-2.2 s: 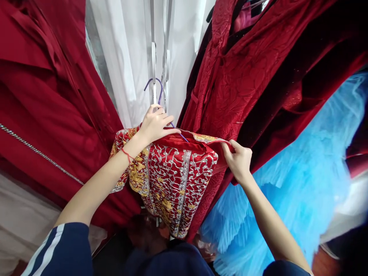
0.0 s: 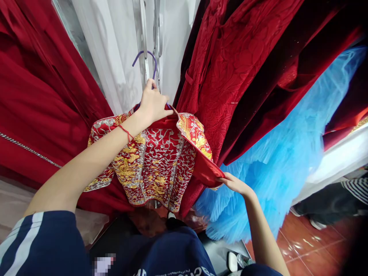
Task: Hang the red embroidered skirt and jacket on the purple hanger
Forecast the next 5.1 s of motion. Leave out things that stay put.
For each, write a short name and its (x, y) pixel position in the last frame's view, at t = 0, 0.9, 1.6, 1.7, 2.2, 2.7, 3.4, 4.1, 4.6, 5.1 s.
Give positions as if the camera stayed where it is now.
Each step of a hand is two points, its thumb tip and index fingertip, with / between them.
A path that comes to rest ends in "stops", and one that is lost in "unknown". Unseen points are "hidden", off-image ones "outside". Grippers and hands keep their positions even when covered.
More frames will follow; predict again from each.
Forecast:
red and gold embroidered jacket: (158, 146) (157, 148) (155, 142) (159, 144) (157, 136) (158, 147) (156, 148) (155, 151) stops
purple hanger: (154, 77) (155, 76) (155, 76) (155, 76) (154, 76) (157, 76) (154, 85) stops
left hand: (178, 109)/(167, 106) (182, 111)/(171, 104) (185, 110)/(175, 103) (186, 109)/(176, 102) (180, 110)/(172, 105) (165, 110)/(166, 91) (148, 98)/(144, 110) (125, 120)/(125, 115) (99, 113)/(96, 126) (101, 114)/(101, 126)
right hand: (217, 176)/(219, 182) (183, 193)/(190, 209) (218, 126)/(217, 126) (222, 116)/(222, 118) (206, 145)/(204, 142) (168, 157)/(175, 144) (201, 122)/(197, 131) (196, 140)/(203, 133) (209, 142)/(211, 148) (203, 152)/(207, 155)

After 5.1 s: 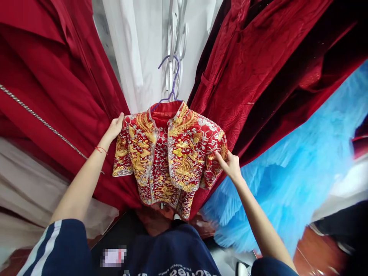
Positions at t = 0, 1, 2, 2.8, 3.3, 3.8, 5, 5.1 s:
red and gold embroidered jacket: (170, 148) (170, 145) (169, 145) (176, 149) (185, 151) (185, 155) (182, 147) (181, 147)
left hand: (125, 111)/(123, 122) (163, 122)/(152, 117) (178, 166)/(173, 166) (183, 188)/(181, 185) (207, 210)/(208, 202) (174, 210)/(177, 202) (138, 174)/(141, 174) (136, 171)/(137, 172)
right hand: (218, 151)/(221, 155) (185, 122)/(191, 113) (210, 159)/(210, 157) (225, 173)/(225, 174) (255, 155)/(255, 154) (254, 162)/(256, 160) (152, 143)/(158, 140) (148, 147)/(155, 148)

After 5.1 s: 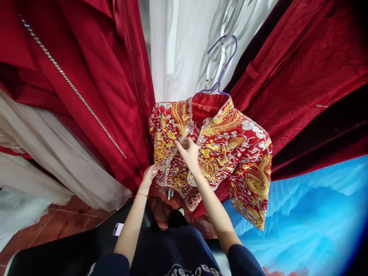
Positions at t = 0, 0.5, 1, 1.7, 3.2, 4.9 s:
red and gold embroidered jacket: (207, 146) (205, 146) (201, 145) (191, 144) (201, 143) (195, 143)
left hand: (154, 161)/(155, 163) (158, 133)/(153, 121) (153, 146)/(151, 135) (139, 134)/(130, 140) (165, 129)/(157, 108) (186, 185)/(186, 189)
right hand: (174, 141)/(179, 143) (175, 164)/(175, 162) (177, 159)/(179, 162) (159, 179)/(164, 183) (187, 168)/(190, 173) (184, 184)/(184, 184)

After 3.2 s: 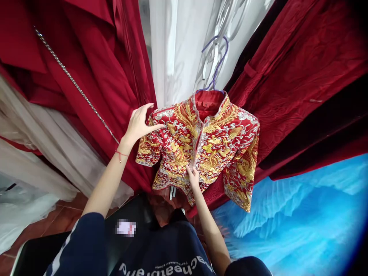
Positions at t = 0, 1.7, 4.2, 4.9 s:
left hand: (164, 128)/(156, 108) (186, 185)/(186, 189) (183, 189)/(182, 188) (183, 188)/(181, 186)
right hand: (187, 167)/(189, 172) (184, 183)/(185, 183) unknown

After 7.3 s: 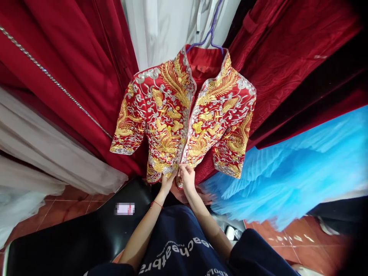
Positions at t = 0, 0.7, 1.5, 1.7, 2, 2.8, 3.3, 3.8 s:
red and gold embroidered jacket: (187, 117) (184, 122) (192, 121) (195, 117) (202, 115) (205, 118) (203, 118) (202, 115)
left hand: (176, 171)/(174, 167) (175, 170)/(174, 168) (178, 168)/(177, 170) (175, 160)/(175, 163) (154, 76)/(142, 70) (159, 69)/(150, 91) stops
right hand: (180, 163)/(180, 167) (192, 121)/(189, 124) (214, 95)/(209, 102) (235, 85)/(229, 90) (235, 77)/(237, 79) (202, 102)/(198, 98) (202, 97)/(198, 102) (213, 85)/(214, 94)

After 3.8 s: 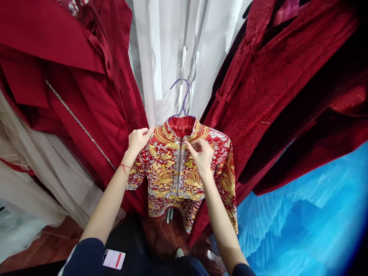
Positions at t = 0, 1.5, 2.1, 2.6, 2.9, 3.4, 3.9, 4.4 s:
left hand: (153, 127)/(147, 138) (146, 132)/(144, 129) (139, 147)/(137, 145) (134, 147)/(129, 146) (161, 131)/(155, 126) (162, 130)/(154, 131) (140, 153)/(131, 140) (151, 171)/(147, 165)
right hand: (188, 140)/(193, 144) (215, 137)/(215, 137) (222, 158)/(221, 155) (226, 161)/(230, 162) (202, 132)/(208, 134) (198, 133)/(207, 137) (219, 159)/(231, 148) (202, 175)/(214, 174)

